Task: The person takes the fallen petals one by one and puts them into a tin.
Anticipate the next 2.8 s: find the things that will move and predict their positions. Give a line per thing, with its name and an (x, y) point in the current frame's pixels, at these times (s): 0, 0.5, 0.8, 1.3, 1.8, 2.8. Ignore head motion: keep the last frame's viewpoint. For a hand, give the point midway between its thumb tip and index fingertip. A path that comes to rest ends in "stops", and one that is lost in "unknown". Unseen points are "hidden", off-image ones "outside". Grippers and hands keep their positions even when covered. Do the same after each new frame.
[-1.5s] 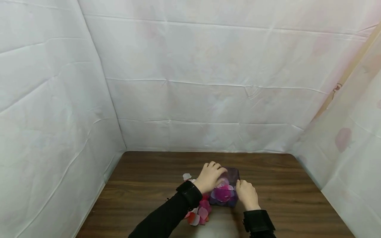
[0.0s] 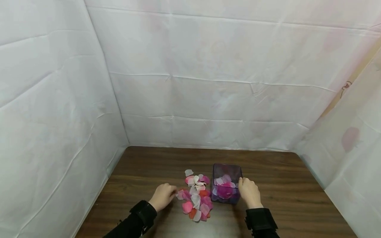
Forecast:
translucent white petal: (177, 194) (185, 172) (207, 167) hidden hidden hidden
left hand: (175, 196) (186, 175) (209, 168) (233, 184) (203, 177) (182, 199)

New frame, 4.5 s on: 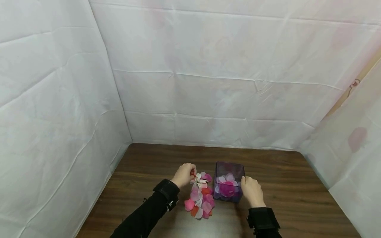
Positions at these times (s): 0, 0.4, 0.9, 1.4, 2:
red petal: (193, 174) (215, 167) (231, 191) stops
left hand: (194, 178) (216, 172) (232, 183) (205, 176) (189, 214)

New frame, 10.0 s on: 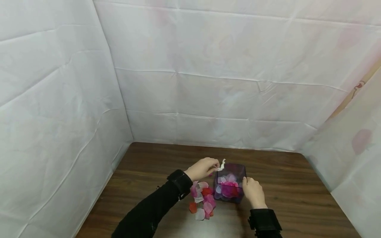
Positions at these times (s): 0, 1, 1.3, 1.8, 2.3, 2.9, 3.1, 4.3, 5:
crumpled white petal: (221, 166) (234, 183) stops
red petal: (193, 208) (193, 208) (193, 208) (191, 197) (209, 165) hidden hidden hidden hidden
translucent white petal: (200, 214) (200, 214) (200, 214) (200, 214) (200, 214) (200, 214) (200, 214) (194, 212) (206, 179)
left hand: (217, 171) (199, 187) (196, 209) (192, 203) (213, 170) (231, 176) (225, 174) (196, 209) (202, 178)

